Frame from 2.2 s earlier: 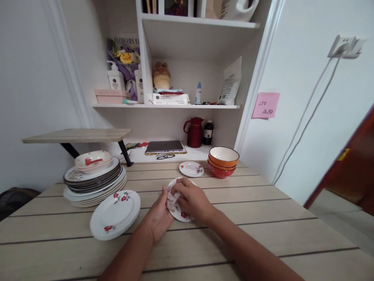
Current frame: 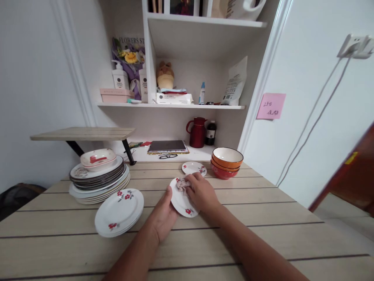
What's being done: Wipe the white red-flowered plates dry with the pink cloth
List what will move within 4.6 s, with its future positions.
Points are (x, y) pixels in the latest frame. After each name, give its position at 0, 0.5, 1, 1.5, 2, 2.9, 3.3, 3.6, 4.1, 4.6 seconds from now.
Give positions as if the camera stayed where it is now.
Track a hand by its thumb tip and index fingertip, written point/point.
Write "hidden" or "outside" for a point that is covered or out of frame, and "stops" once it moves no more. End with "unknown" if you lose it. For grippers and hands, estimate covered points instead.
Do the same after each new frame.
small white plate with red flowers: (185, 197) (175, 192) (181, 193) (181, 197) (200, 175) (179, 207) (176, 196) (180, 201) (171, 194) (174, 198)
pink cloth: (183, 185) (178, 208) (200, 178) (197, 178) (219, 174) (173, 215) (180, 196) (173, 196) (179, 192) (174, 201)
left hand: (173, 186)/(183, 183) (163, 185)/(172, 181) (166, 186)/(174, 184) (168, 186)/(174, 182) (167, 183)/(173, 182) (173, 185)/(186, 190) (165, 182)/(181, 179) (167, 183)/(181, 184) (159, 182)/(175, 178) (163, 182)/(178, 183)
right hand: (188, 189)/(186, 184) (187, 211)/(182, 203) (199, 179)/(197, 178) (194, 184)/(187, 178) (207, 176)/(211, 166) (180, 204)/(168, 199) (189, 196)/(180, 189) (177, 206)/(169, 195) (185, 200)/(174, 192) (184, 211)/(170, 197)

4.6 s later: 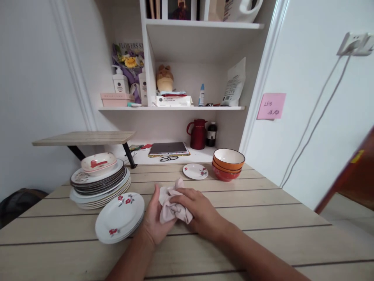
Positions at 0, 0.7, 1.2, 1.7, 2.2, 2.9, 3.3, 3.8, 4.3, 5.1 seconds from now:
small white plate with red flowers: (175, 201) (192, 188) (181, 196) (179, 200) (177, 200) (181, 200) stops
pink cloth: (174, 205) (209, 176) (197, 182) (203, 175) (179, 201) (186, 198) (175, 211) (181, 215) (190, 203) (190, 218)
left hand: (163, 185)/(178, 186) (170, 187)/(173, 181) (176, 191)/(182, 186) (173, 191)/(179, 188) (172, 190)/(182, 187) (172, 188)/(183, 184) (172, 188)/(186, 190) (165, 187)/(185, 187) (161, 187)/(183, 185) (166, 187)/(187, 187)
right hand: (185, 215)/(170, 201) (201, 185)/(201, 172) (189, 188)/(190, 175) (198, 183)/(195, 174) (187, 213)/(177, 186) (195, 202)/(184, 190) (183, 208)/(173, 201) (188, 215)/(178, 208) (197, 206)/(190, 200) (194, 216)/(184, 210)

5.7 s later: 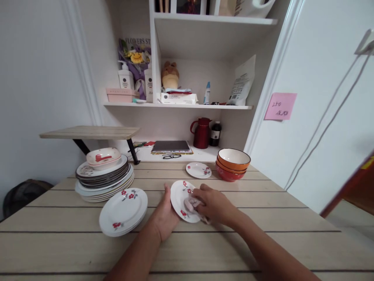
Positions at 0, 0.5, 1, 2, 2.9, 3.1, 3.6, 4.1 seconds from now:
pink cloth: (194, 205) (190, 189) (181, 196) (189, 194) (186, 198) (182, 211) (194, 200) (186, 189)
right hand: (199, 207)/(193, 201) (197, 196)/(192, 187) (188, 202)/(176, 190) (198, 205)/(186, 190) (198, 207)/(183, 196) (194, 217)/(177, 206) (202, 208)/(193, 197) (195, 199)/(184, 187)

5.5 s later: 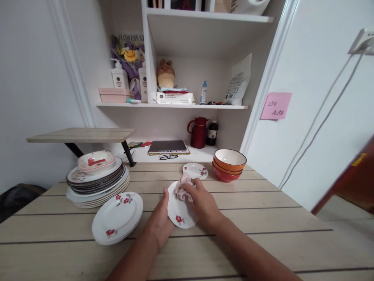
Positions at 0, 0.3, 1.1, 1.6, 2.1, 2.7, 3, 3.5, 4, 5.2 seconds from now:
pink cloth: (185, 190) (187, 206) (185, 224) (189, 200) (180, 192) (184, 203) (176, 206) (181, 215) (188, 208) (190, 197)
right hand: (190, 200)/(182, 192) (198, 217)/(189, 206) (187, 228)/(182, 216) (195, 208)/(187, 194) (186, 203)/(178, 192) (192, 214)/(184, 206) (189, 211)/(173, 196) (192, 218)/(180, 210) (198, 214)/(188, 204) (195, 197)/(190, 186)

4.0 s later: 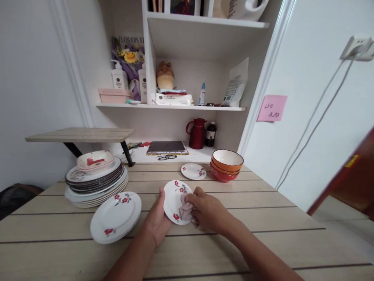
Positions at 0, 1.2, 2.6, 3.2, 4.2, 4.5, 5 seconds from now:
pink cloth: (186, 208) (188, 197) (187, 198) (177, 199) (181, 207) (182, 200) (181, 192)
left hand: (166, 188)/(180, 186) (168, 188)/(182, 186) (174, 191)/(180, 187) (180, 198)/(179, 187) (168, 191)/(160, 178) (170, 191)/(166, 176) (177, 201)/(180, 188)
right hand: (196, 213)/(186, 204) (193, 197)/(188, 186) (194, 200)/(188, 185) (180, 218)/(173, 188) unknown

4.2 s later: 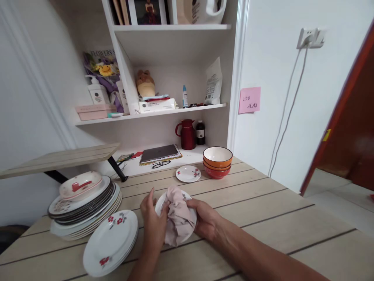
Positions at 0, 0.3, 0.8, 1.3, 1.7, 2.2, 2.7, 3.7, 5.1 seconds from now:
small white plate with red flowers: (179, 208) (180, 206) (180, 210) (179, 211) (183, 206) (179, 217) (186, 206) (192, 196) (185, 204)
pink cloth: (179, 216) (179, 208) (177, 201) (183, 202) (181, 204) (179, 200) (188, 207) (182, 209) (183, 210)
left hand: (164, 202)/(154, 190) (164, 202)/(159, 187) (174, 210)/(176, 196) (183, 212)/(188, 196) (179, 213)/(186, 198) (178, 208)/(181, 191) (181, 217)/(193, 203) (181, 214)/(186, 199) (180, 212)/(180, 196)

